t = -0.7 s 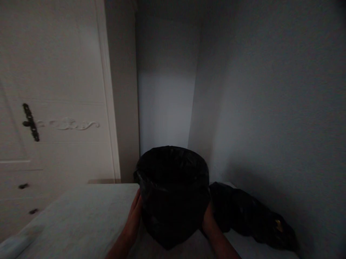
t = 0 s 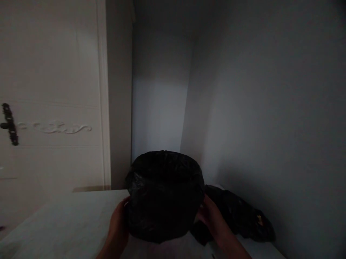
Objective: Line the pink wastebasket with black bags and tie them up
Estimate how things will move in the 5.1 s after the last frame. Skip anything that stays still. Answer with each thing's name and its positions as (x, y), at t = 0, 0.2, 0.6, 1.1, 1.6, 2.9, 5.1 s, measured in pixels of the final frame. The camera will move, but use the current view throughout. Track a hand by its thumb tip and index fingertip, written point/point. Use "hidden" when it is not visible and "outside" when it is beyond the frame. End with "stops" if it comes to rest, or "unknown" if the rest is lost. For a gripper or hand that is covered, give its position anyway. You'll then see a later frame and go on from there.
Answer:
black trash bag: (165, 196) (167, 188) (166, 180) (167, 176) (168, 169) (163, 170) hidden
pink perforated wastebasket: hidden (165, 229) (165, 222) (167, 220) (167, 212) (171, 204) (181, 221)
left hand: (129, 199)/(134, 196) (128, 197)/(129, 192) (139, 202)/(134, 186) (151, 203)/(155, 188) (147, 179)/(146, 167) (154, 195)/(153, 194) unknown
right hand: (201, 193)/(195, 191) (210, 188)/(205, 181) (199, 201)/(195, 184) (200, 184)/(192, 180) (194, 166)/(194, 160) (178, 145)/(177, 143) (187, 150)/(182, 146)

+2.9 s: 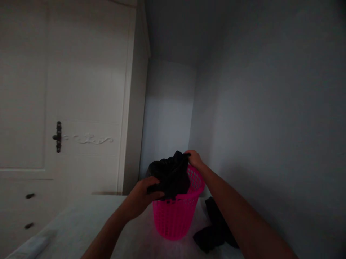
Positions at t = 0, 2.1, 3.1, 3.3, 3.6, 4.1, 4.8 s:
black trash bag: (170, 176) hidden (91, 212) stops
black trash bag: (216, 227) (216, 227) (233, 227) (241, 219) (246, 186) (188, 156) (182, 175)
right hand: (183, 155)/(182, 153) (190, 159)/(186, 156) (236, 248)/(223, 233) (241, 209)/(233, 204) (241, 155)/(239, 155) (189, 132)/(193, 127) (171, 161)/(169, 150)

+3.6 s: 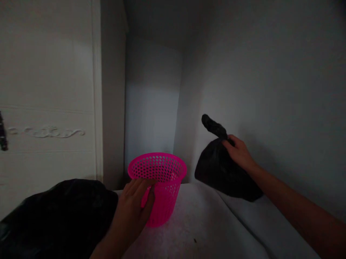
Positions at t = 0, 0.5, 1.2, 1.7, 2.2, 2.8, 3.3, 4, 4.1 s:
black trash bag: (226, 169) (169, 144) (163, 165) (158, 165) (157, 168) (157, 169) (158, 168) (153, 167) (153, 163)
left hand: (151, 190)/(158, 186) (156, 179)/(161, 178) (153, 156)/(152, 144) (149, 153)/(147, 150) (141, 156)/(147, 152) (144, 153)/(147, 154) (146, 158)/(152, 159) (132, 150)/(130, 155) (119, 150)/(118, 157)
right hand: (222, 140)/(220, 141) (173, 120)/(177, 116) (154, 152)/(151, 140) (163, 150)/(161, 153) (160, 155)/(157, 156) (158, 156)/(157, 156) (161, 155)/(160, 160) (156, 160)/(155, 160) (161, 156)/(158, 157)

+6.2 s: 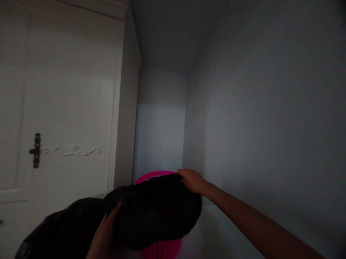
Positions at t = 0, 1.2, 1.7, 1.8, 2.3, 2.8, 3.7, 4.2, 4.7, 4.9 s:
black trash bag: (157, 210) (162, 210) (163, 210) (163, 209) (164, 214) (168, 208) (164, 212) stops
pink perforated wastebasket: (162, 248) (163, 245) (165, 252) (165, 254) outside hidden hidden hidden hidden hidden
right hand: (183, 181)/(175, 178) (180, 184)/(177, 188) unknown

